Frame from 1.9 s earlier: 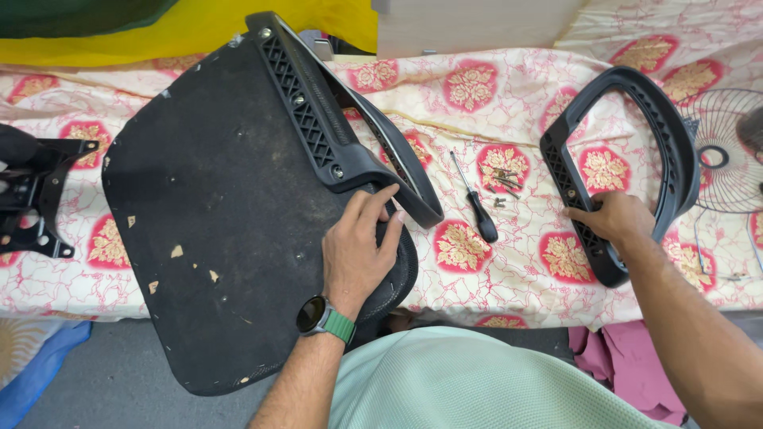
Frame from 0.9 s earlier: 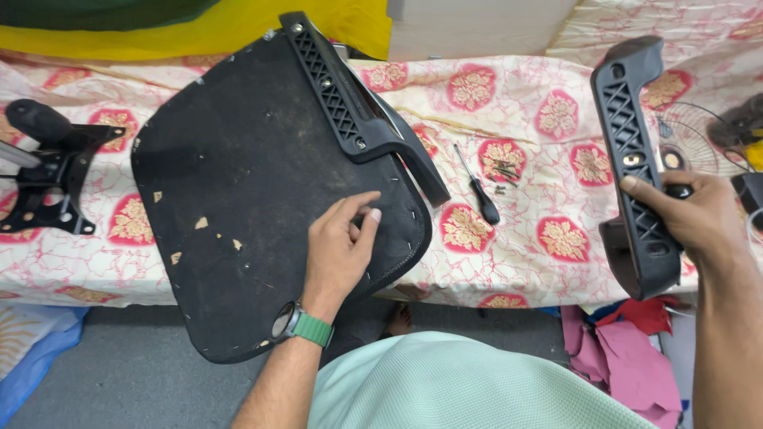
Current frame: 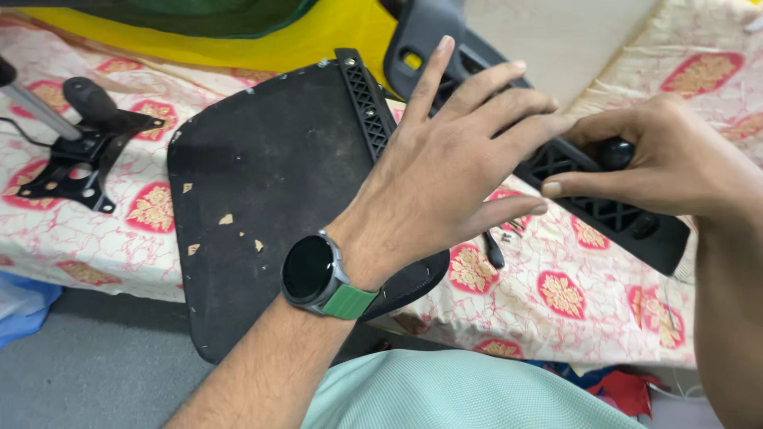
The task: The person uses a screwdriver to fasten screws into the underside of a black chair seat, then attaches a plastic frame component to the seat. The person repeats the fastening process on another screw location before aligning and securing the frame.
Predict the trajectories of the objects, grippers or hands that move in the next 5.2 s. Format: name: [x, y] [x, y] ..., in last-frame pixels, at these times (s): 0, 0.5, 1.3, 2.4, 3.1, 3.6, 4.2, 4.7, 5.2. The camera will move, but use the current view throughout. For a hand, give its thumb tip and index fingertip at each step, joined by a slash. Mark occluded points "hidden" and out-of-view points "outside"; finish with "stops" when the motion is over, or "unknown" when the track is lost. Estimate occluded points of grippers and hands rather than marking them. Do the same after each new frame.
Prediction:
black plastic loop armrest: [551, 164] [361, 200] [197, 217] [100, 202] [167, 221] [175, 221] [202, 207] [215, 178] [224, 170]
black chair seat with one armrest: [292, 203] [292, 203] [292, 203] [346, 214] [354, 198] [359, 187] [344, 179] [346, 179] [349, 185]
black-handled screwdriver: [615, 153] [434, 153] [491, 170] [433, 330] [353, 351] [348, 331] [357, 328] hidden hidden
left hand: [537, 210]/[556, 117] [407, 238]/[343, 205] [232, 225]/[190, 233] [115, 188]/[135, 215] [156, 181]/[184, 204] [173, 183]/[189, 211] [191, 177]/[204, 183] [210, 151]/[214, 157] [211, 155]/[220, 153]
right hand: [552, 192]/[571, 158] [409, 225]/[389, 171] [444, 122]/[454, 141] [457, 272]/[444, 285] [356, 302]/[351, 317] [374, 277]/[373, 298] [398, 273]/[386, 286] [424, 274]/[401, 283] [432, 276]/[409, 288]

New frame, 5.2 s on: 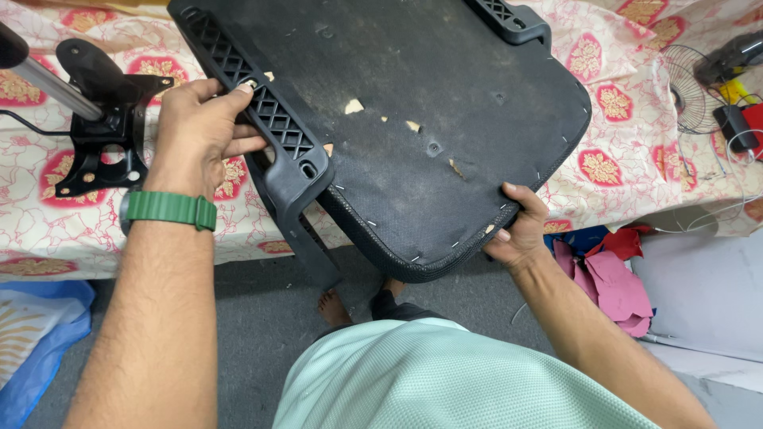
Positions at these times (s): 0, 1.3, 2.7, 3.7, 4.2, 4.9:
black plastic loop armrest: [260, 107] [261, 86] [274, 90] [278, 91] [276, 99] [277, 103]
left hand: [246, 87]/[246, 87] [250, 83]/[240, 68] [279, 70]/[280, 74] [300, 90]/[245, 83] [300, 96]/[262, 97] [299, 101]/[286, 98]
right hand: [513, 187]/[492, 204] [511, 192]/[479, 203] [511, 190]/[478, 194] [512, 190]/[483, 195] [515, 181]/[484, 185] [527, 170]/[482, 171]

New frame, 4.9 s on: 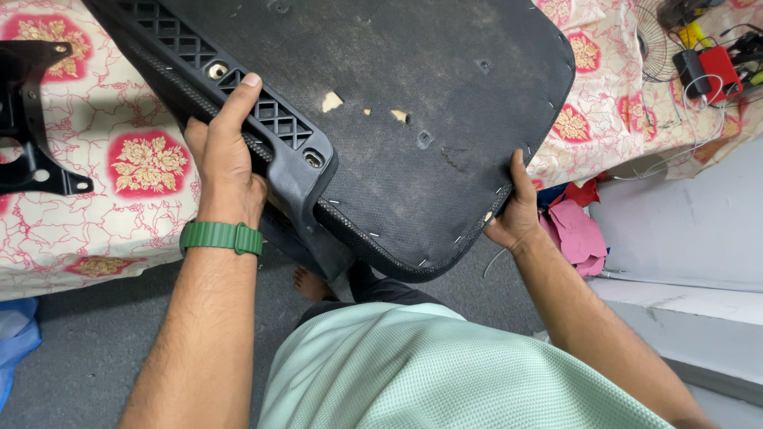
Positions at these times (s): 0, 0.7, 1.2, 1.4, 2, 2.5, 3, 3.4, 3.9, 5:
black plastic loop armrest: [224, 83] [246, 107] [258, 115] [252, 121] [238, 155] [251, 155] [254, 148] [249, 143] [244, 108] [237, 99]
black chair seat with one armrest: [376, 93] [387, 115] [400, 124] [391, 127] [380, 137] [378, 139] [372, 133] [375, 128] [389, 111] [383, 98]
black-handled screwdriver: hidden [537, 216] [562, 132] [563, 58] [456, 36] [433, 29] [411, 53] [433, 58] [390, 155] [565, 123]
left hand: [252, 82]/[235, 74] [276, 112]/[233, 98] [289, 124]/[222, 112] [282, 131]/[213, 112] [270, 160]/[220, 137] [281, 160]/[227, 135] [283, 154]/[243, 137] [280, 146]/[242, 132] [268, 108]/[232, 100] [273, 103]/[245, 88]
right hand: [520, 151]/[470, 149] [580, 138]/[547, 155] [553, 40]/[539, 51] outside outside/[451, 15] [439, 8]/[426, 29] [381, 26]/[393, 65] [381, 54]/[391, 70] [366, 186]/[361, 163] [534, 119]/[537, 122]

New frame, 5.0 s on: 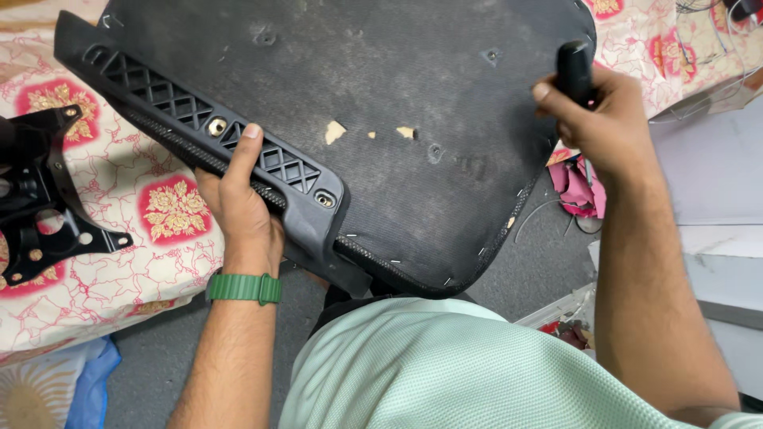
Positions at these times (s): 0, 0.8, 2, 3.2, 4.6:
black plastic loop armrest: [217, 133] [200, 138] [187, 137] [217, 139] [223, 137]
black chair seat with one armrest: [370, 101] [382, 115] [376, 111] [372, 101] [366, 98]
black-handled screwdriver: [577, 93] [566, 89] hidden [360, 154] [335, 170]
small metal screw: hidden hidden hidden [325, 185] [318, 208]
left hand: [254, 132]/[225, 118] [227, 141]/[221, 129] [219, 137]/[207, 128] [245, 139]/[213, 128] [250, 139]/[210, 129]
right hand: [540, 94]/[544, 95] [548, 83]/[553, 92] [518, 50]/[521, 51] [338, 193]/[331, 172] [323, 211]/[315, 192]

